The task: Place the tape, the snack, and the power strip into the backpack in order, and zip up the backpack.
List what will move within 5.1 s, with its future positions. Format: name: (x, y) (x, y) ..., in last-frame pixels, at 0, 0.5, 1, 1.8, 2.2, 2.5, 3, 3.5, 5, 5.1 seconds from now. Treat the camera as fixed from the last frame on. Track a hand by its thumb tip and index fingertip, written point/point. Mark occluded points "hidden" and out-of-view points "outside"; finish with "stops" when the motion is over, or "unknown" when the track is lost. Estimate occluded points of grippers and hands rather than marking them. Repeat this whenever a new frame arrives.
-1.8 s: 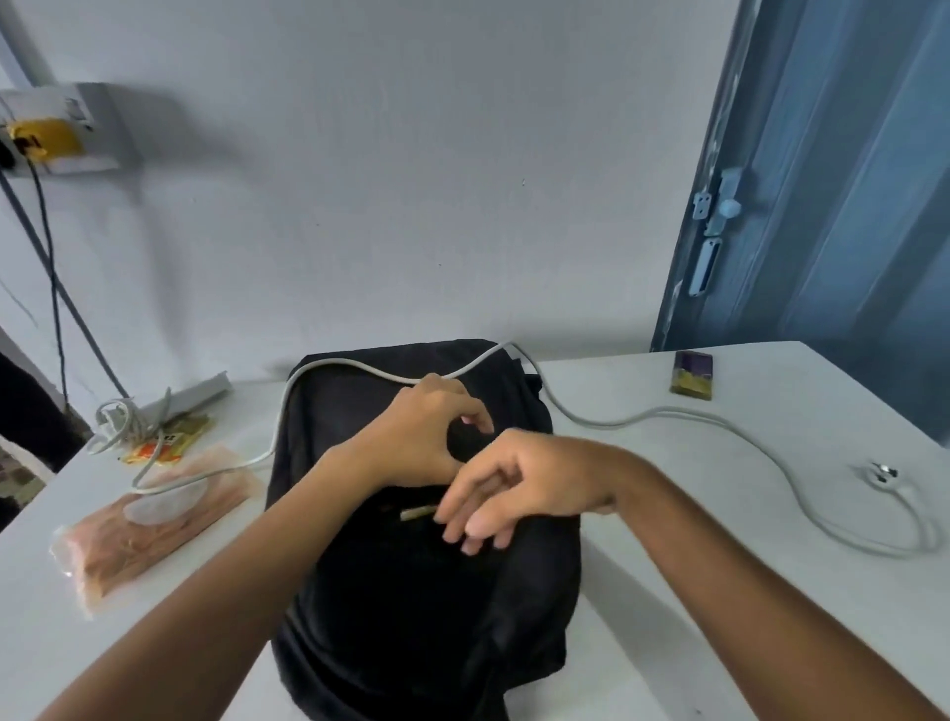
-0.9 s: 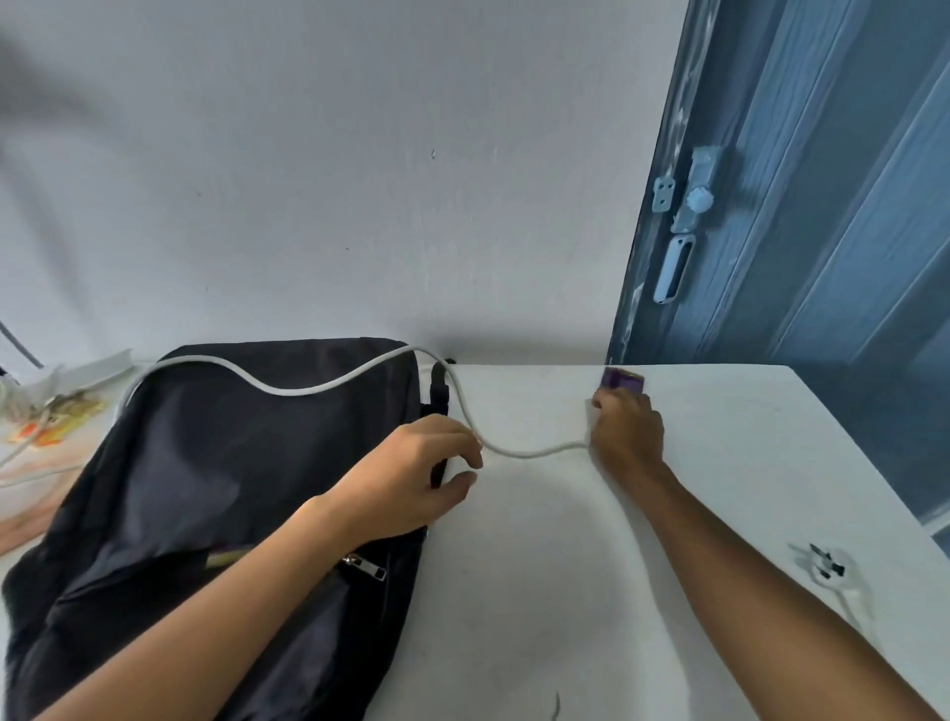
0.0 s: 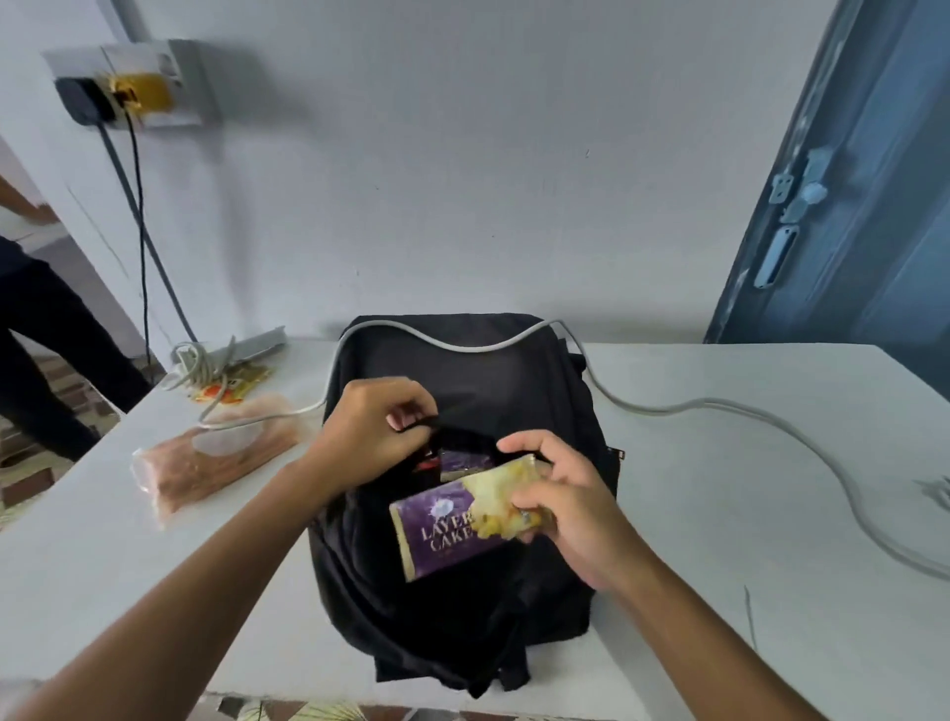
purple and yellow layer cake packet: (463, 516) (436, 413) hidden hidden hidden hidden hidden hidden hidden hidden
clear plastic pack with orange contents: (217, 461) (217, 461) (217, 461) (217, 461) (241, 449) (223, 457) (188, 400) (483, 454) (453, 419) (455, 420)
left hand: (425, 427)/(433, 417) (427, 373)/(434, 369) (430, 405)/(429, 398) (207, 487)/(206, 473) (194, 447)/(159, 473) (176, 477)/(159, 478) (104, 428)/(124, 419) (399, 448)/(411, 448) (423, 456)/(400, 458) (437, 454)/(408, 449)
right hand: (507, 498)/(492, 456) (440, 417)/(436, 397) (422, 451)/(426, 447) (416, 476)/(408, 446) (411, 474)/(407, 445) (426, 491)/(404, 456) (433, 438)/(431, 433) (439, 349)/(427, 356) (490, 345)/(508, 365) (487, 353)/(503, 371)

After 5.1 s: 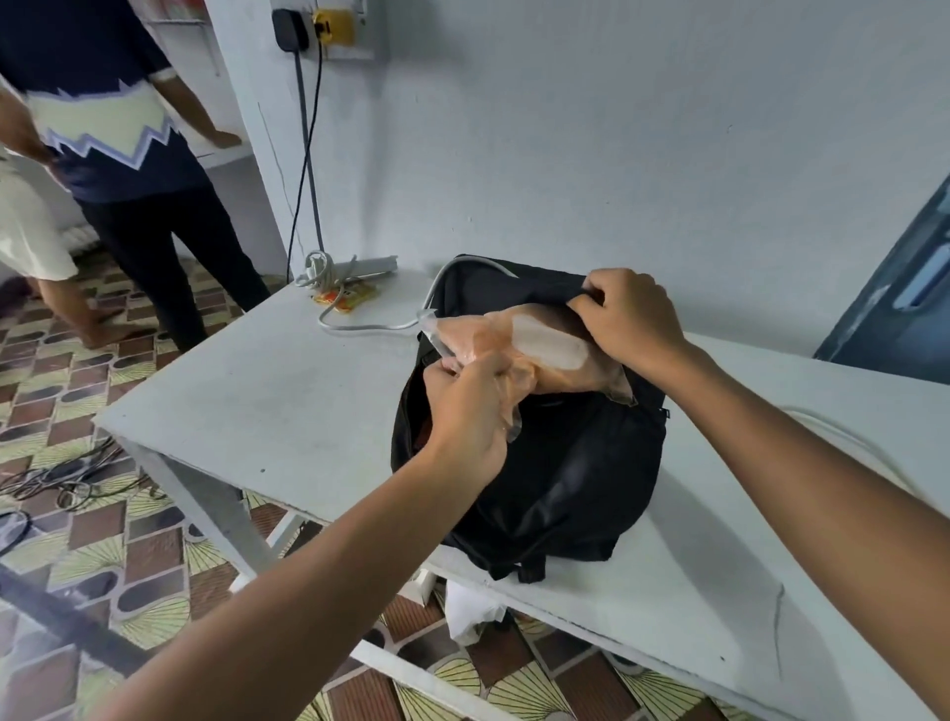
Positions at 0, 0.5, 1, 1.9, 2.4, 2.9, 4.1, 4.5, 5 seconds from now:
clear plastic pack with orange contents: (531, 354) (531, 372) (533, 357) (544, 381) (545, 353) (543, 356) hidden hidden hidden
black backpack: (530, 424) (531, 421) (524, 415) (521, 409) (522, 402) (519, 400) (530, 398) (532, 401) (523, 400)
left hand: (511, 365)/(486, 361) (509, 375)/(496, 369) (526, 333)/(536, 350) (524, 324)/(559, 349) (525, 336)/(527, 321) (515, 334)/(521, 342) (509, 406)/(499, 381) (518, 425)/(522, 404) (345, 320)/(355, 317)
right hand: (576, 293)/(587, 313) (587, 337)/(584, 326) (612, 316)/(610, 318) (504, 280)/(527, 303) (515, 284)/(557, 309) (508, 291)/(558, 305) (496, 314)/(544, 322) (496, 333)/(531, 352) (487, 345)/(527, 350)

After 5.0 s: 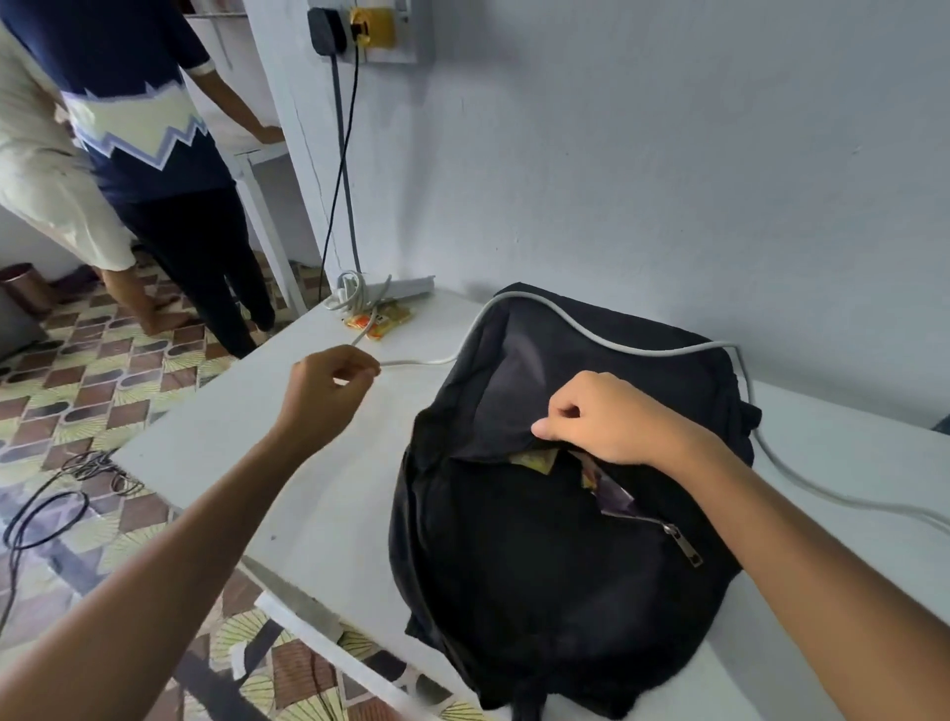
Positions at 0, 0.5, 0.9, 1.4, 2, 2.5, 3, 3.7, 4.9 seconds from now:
small yellow and orange snack packet: (378, 318) (378, 318) (398, 315) (416, 319) (421, 283) (525, 455) (577, 459) (520, 453) (539, 483)
black backpack: (572, 498) (542, 459) (541, 457) (544, 455) (547, 468) (569, 515) (584, 521) (580, 508) (586, 502)
left hand: (368, 372)/(380, 370) (392, 339)/(402, 316) (396, 318)/(401, 324) (413, 322)/(414, 326) (408, 250)/(422, 259) (519, 427)/(532, 419) (564, 460)/(563, 446) (589, 435)/(596, 421) (666, 536)/(646, 537)
right hand: (530, 421)/(580, 434) (527, 434)/(566, 423) (527, 435)/(562, 416) (526, 435)/(563, 415) (523, 429)/(567, 423) (543, 385)/(590, 393) (552, 377)/(618, 388) (554, 393)/(603, 416) (692, 508)/(663, 494)

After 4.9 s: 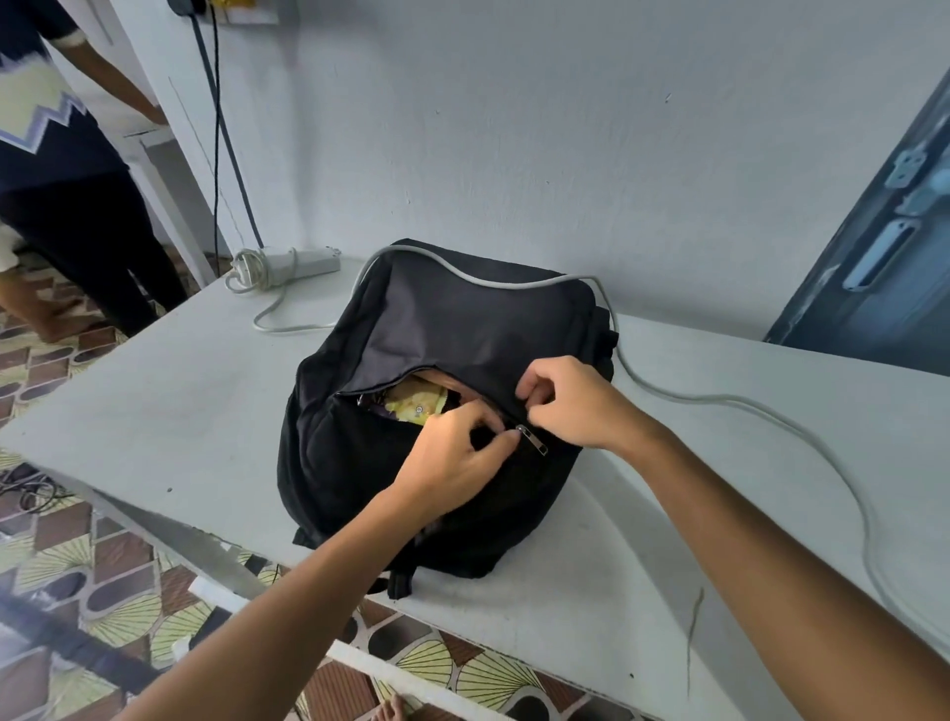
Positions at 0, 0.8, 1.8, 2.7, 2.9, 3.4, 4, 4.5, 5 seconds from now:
black backpack: (445, 409) (444, 408) (458, 415) (463, 416) (464, 419) (478, 358) stops
left hand: (515, 430)/(500, 434) (514, 419)/(502, 441) (333, 392)/(323, 414) (314, 431)/(322, 437) (317, 431)/(320, 441) (329, 424)/(306, 434) (237, 289)/(241, 270) (290, 261)/(299, 238) (292, 270)/(280, 252)
right hand: (539, 406)/(516, 399) (520, 443)/(513, 413) (545, 446)/(549, 448) (540, 443)/(544, 441) (535, 440)/(542, 439) (456, 382)/(449, 379) (275, 284)/(276, 289) (263, 287)/(286, 285) (284, 286)/(296, 287)

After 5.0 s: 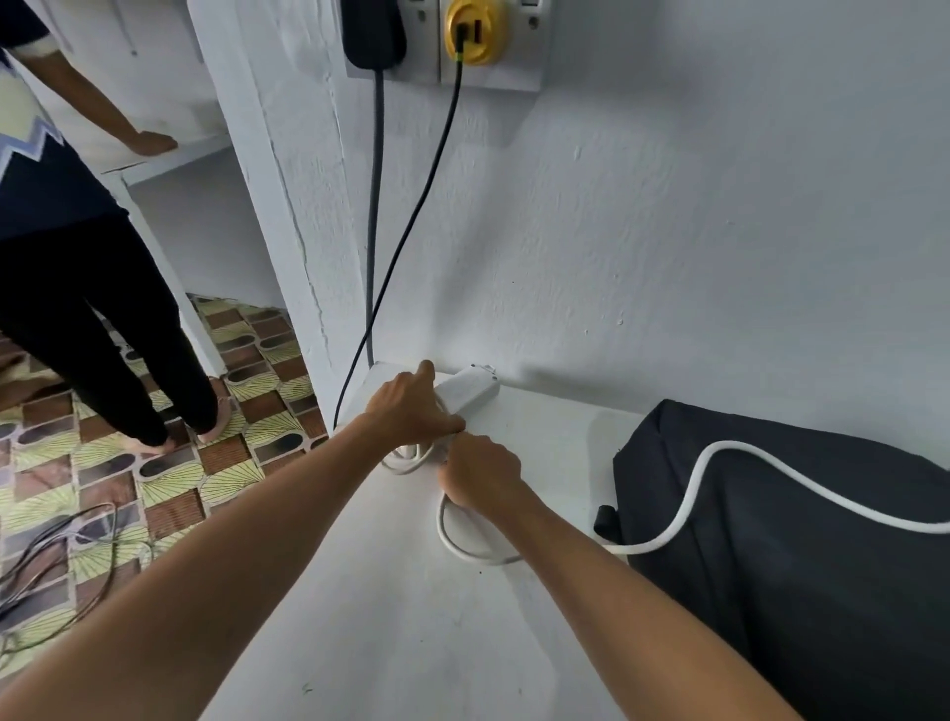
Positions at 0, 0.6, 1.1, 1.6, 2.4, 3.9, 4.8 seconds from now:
white power strip with cord: (445, 398) (440, 371) (547, 428) (622, 391) (521, 422) (524, 437) (665, 491)
left hand: (458, 421)/(429, 389) (445, 382)/(433, 347) (534, 466)/(549, 358) (601, 375)/(600, 362) (545, 439)/(511, 406) (542, 439)/(492, 414) (622, 468)/(586, 403)
right hand: (454, 451)/(460, 443) (472, 490)/(462, 479) (610, 301)/(592, 295) (623, 348)/(633, 375) (568, 498)/(553, 482) (582, 542)/(589, 530) (609, 414)/(628, 427)

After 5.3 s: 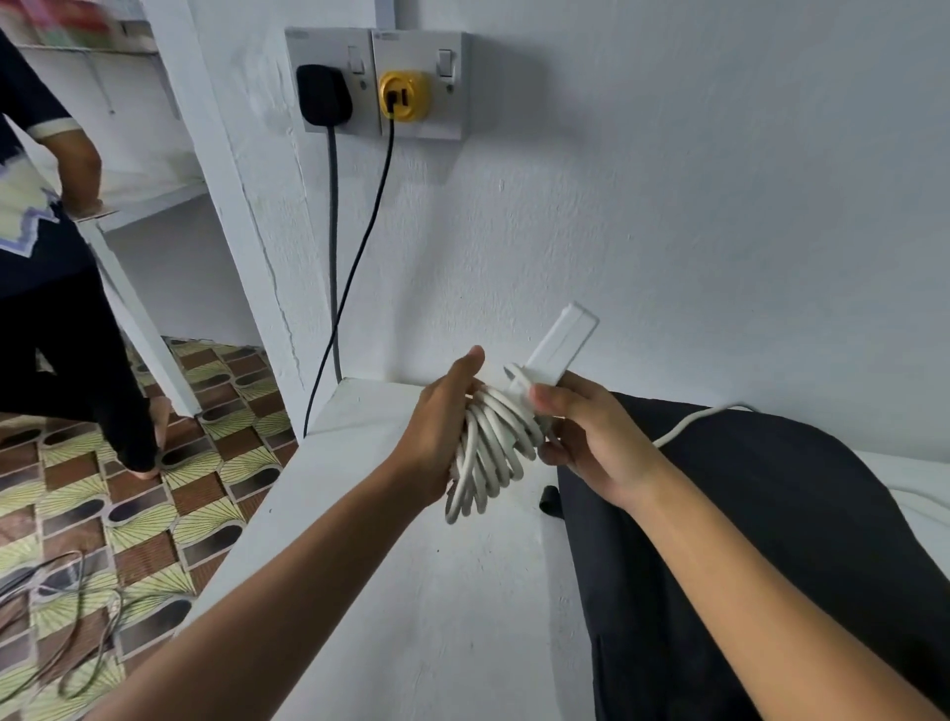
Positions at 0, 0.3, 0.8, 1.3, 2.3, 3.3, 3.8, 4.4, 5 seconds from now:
white power strip with cord: (522, 398) (541, 384) (553, 362) (758, 291) outside outside outside outside outside
left hand: (487, 352)/(507, 406) (517, 335)/(522, 348) (579, 363)/(546, 360) (770, 323)/(745, 268) outside outside outside outside outside
right hand: (522, 396)/(506, 394) (540, 381)/(530, 382) (571, 374)/(548, 381) (761, 381)/(752, 390) outside outside outside outside outside

